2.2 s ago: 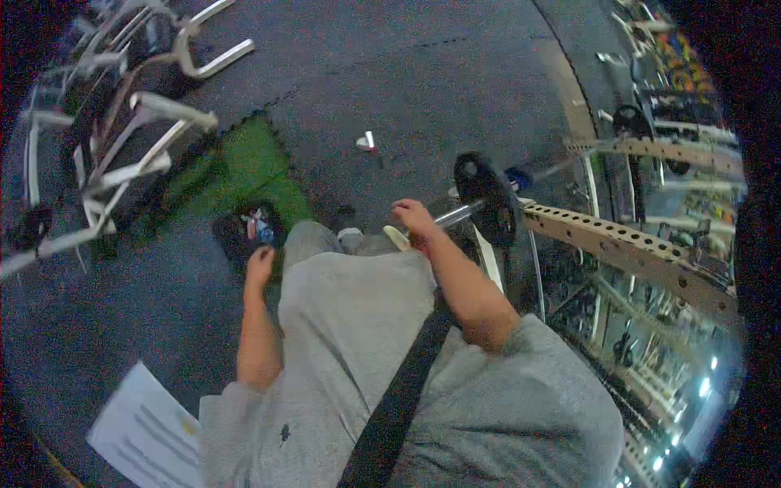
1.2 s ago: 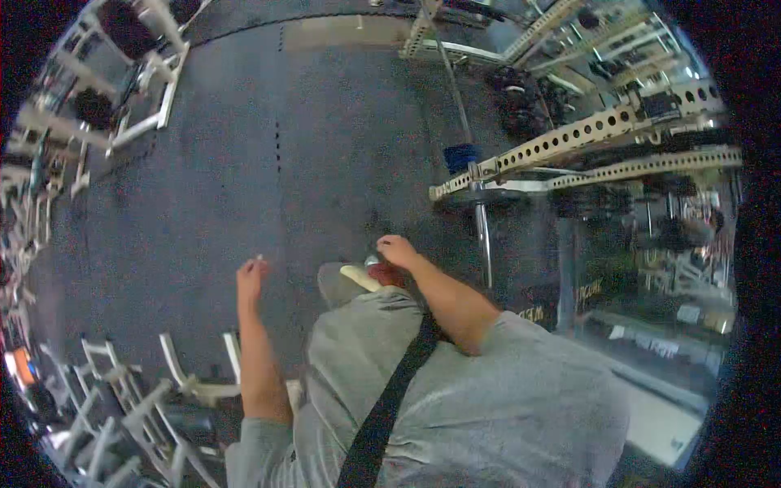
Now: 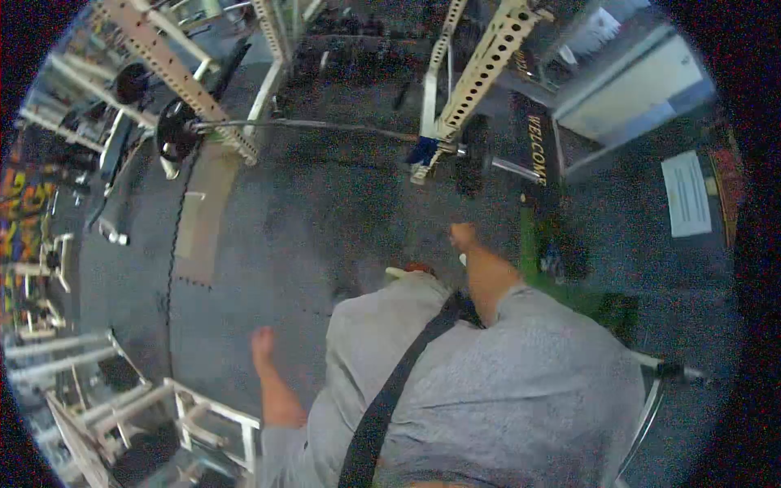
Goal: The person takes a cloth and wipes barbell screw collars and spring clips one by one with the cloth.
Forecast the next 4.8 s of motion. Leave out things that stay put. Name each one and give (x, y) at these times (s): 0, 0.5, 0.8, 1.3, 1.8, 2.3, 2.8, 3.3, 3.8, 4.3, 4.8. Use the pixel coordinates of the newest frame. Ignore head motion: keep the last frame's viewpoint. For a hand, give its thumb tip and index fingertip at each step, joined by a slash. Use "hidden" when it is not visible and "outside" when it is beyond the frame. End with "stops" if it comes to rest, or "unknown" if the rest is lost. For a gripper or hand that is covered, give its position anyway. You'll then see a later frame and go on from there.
dark blue cloth: (423, 151) (423, 151) (423, 151) (425, 137) (422, 141) (368, 214) (380, 274) (467, 330) (555, 335) (584, 304) (617, 240)
left hand: (269, 329)/(268, 326) (314, 243)/(310, 242) (321, 246)/(321, 247) (290, 267)/(297, 271) (282, 253)/(286, 255) (315, 227)/(310, 206) (368, 277)/(373, 265) (468, 314)/(473, 312) (559, 307)/(564, 303) (555, 267)/(554, 259) (607, 218)/(607, 213)
right hand: (448, 236)/(452, 236) (442, 251)/(444, 255) (428, 183)/(431, 188) (422, 135)/(421, 141) (430, 142)/(429, 147) (379, 199)/(377, 207) (383, 283)/(395, 278) (473, 353)/(478, 350) (555, 367)/(559, 366) (611, 316)/(614, 317) (630, 243)/(631, 240)

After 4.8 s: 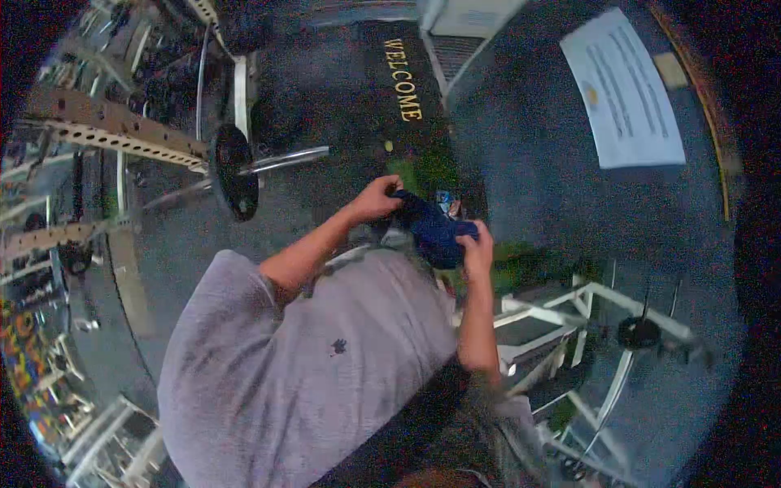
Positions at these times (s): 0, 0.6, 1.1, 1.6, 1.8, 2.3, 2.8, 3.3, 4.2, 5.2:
dark blue cloth: (436, 232) (418, 102) (388, 41) (317, 8) (298, 6) (278, 0) (287, 15) (271, 54) (261, 65) (250, 81)
left hand: (399, 205)/(397, 196) (356, 110)/(349, 112) (333, 53)/(329, 56) (301, 3)/(314, 0) (295, 10)/(294, 12) outside (318, 66)/(315, 77) (294, 91)/(292, 97) (300, 104)/(284, 118) (255, 112)/(246, 106)
right hand: (461, 237)/(465, 228) (478, 108)/(476, 103) (426, 16)/(423, 16) (323, 11)/(309, 9) (319, 7)/(302, 12) outside/(278, 1) (277, 11)/(279, 19) (272, 48)/(273, 49) (268, 66)/(261, 60) (242, 72)/(242, 81)

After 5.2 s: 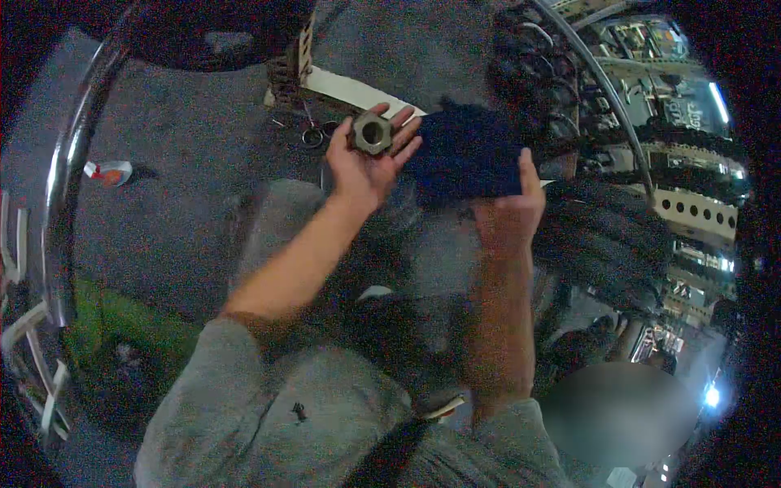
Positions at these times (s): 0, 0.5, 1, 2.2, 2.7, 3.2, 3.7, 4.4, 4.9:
dark blue cloth: (466, 154) (422, 137) (385, 156) (408, 126) (388, 138) (415, 138) (433, 150) (477, 136) (378, 134)
metal barbell screw collar: (371, 133) hidden hidden (393, 162) (406, 160) (419, 159) (414, 173) (359, 146) hidden
left hand: (348, 117)/(389, 105) (383, 137)/(409, 135) (353, 142)/(378, 128) (376, 144)/(401, 135) (349, 135)/(379, 128) (398, 151)/(423, 163) (393, 157)/(414, 167) (339, 110)/(392, 101) (356, 140)/(361, 129)
right hand: (514, 148)/(481, 132) (399, 165)/(420, 123) (364, 187)/(378, 137) (438, 118)/(415, 109) (362, 160)/(379, 120) (445, 123)/(427, 121) (493, 144)/(470, 128) (494, 150)/(475, 119) (377, 149)/(377, 140)

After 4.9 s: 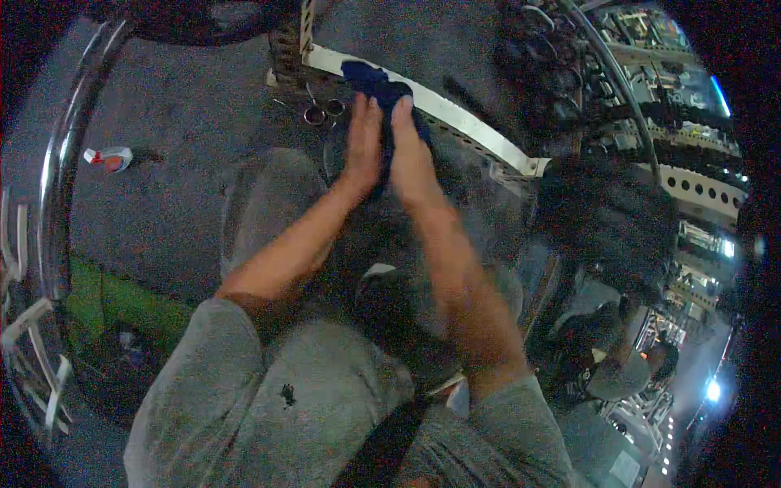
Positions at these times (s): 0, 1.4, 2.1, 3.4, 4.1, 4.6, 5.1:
dark blue cloth: (383, 100) (358, 111) (421, 119) (394, 124) (376, 114) (428, 115) (384, 109)
metal barbell screw collar: hidden hidden (377, 129) (375, 117) (352, 106) (336, 99) hidden
left hand: (361, 110)/(365, 101) (347, 109)/(376, 105) (362, 103)/(391, 96) (394, 110)/(408, 81) (351, 89)/(370, 84) (328, 75)/(351, 49) (369, 97)/(389, 63)
right hand: (382, 113)/(382, 108) (376, 103)/(384, 97) (430, 96)/(423, 87) (398, 125)/(380, 105) (368, 136)/(368, 119) (475, 109)/(455, 87) (384, 128)/(402, 85)

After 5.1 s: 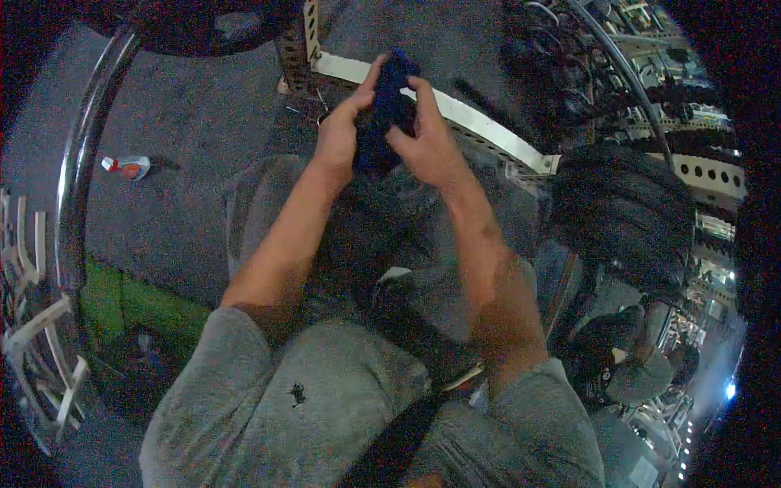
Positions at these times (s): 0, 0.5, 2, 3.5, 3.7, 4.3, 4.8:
dark blue cloth: (387, 107) (393, 107) (385, 113) (390, 109) (361, 114) (413, 122) (586, 122)
metal barbell screw collar: hidden hidden hidden hidden hidden (384, 107) (400, 124)
left hand: (370, 96)/(388, 63) (379, 98)/(387, 69) (352, 77)/(360, 64) (367, 79)/(381, 73) (348, 90)/(369, 92) (395, 91)/(395, 83) (392, 109)/(401, 113)
right hand: (387, 125)/(403, 84) (392, 125)/(398, 98) (392, 117)/(387, 93) (384, 125)/(392, 90) (377, 142)/(369, 104) (427, 118)/(417, 109) (627, 125)/(619, 91)

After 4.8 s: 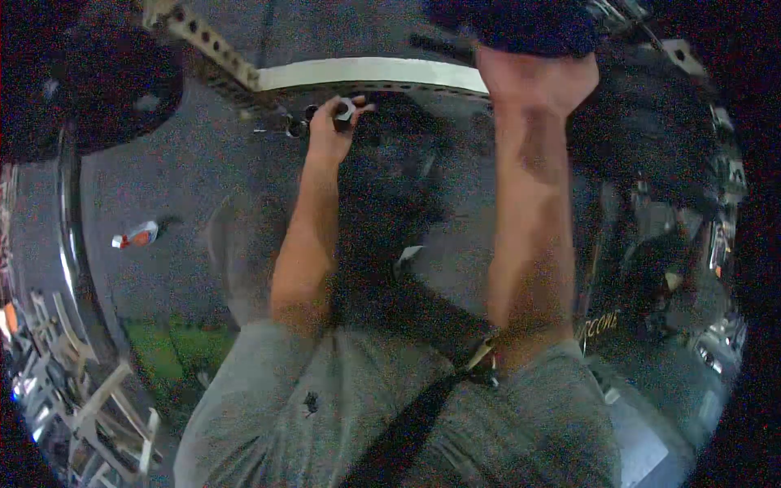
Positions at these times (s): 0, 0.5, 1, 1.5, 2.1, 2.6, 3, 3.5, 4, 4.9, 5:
dark blue cloth: (519, 24) (598, 129) (510, 196) (507, 169) (510, 152) (481, 64) (350, 121) (339, 114) (341, 113) (348, 111) (335, 117)
metal barbell screw collar: (342, 112) (359, 152) (369, 147) (369, 147) hidden hidden hidden hidden hidden hidden hidden
metal barbell screw collar: hidden hidden hidden hidden (504, 127) (360, 112) hidden hidden hidden hidden hidden
left hand: (334, 99)/(347, 98) (364, 151)/(358, 146) (342, 130)/(333, 126) (352, 171)/(351, 154) (419, 101)/(425, 101) (324, 98)/(360, 66) (365, 98)/(374, 64) (351, 107)/(361, 83) (365, 118)/(369, 105) (340, 121)/(365, 105) (337, 116)/(363, 101)
right hand: (571, 6)/outside (643, 149)/(626, 114) (512, 173)/(522, 168) (500, 145)/(515, 148) (517, 144)/(522, 122) (484, 9)/(482, 13) (364, 145)/(370, 122) (360, 124)/(353, 86) (361, 117)/(362, 62) (349, 158)/(345, 101) (346, 150)/(344, 92)

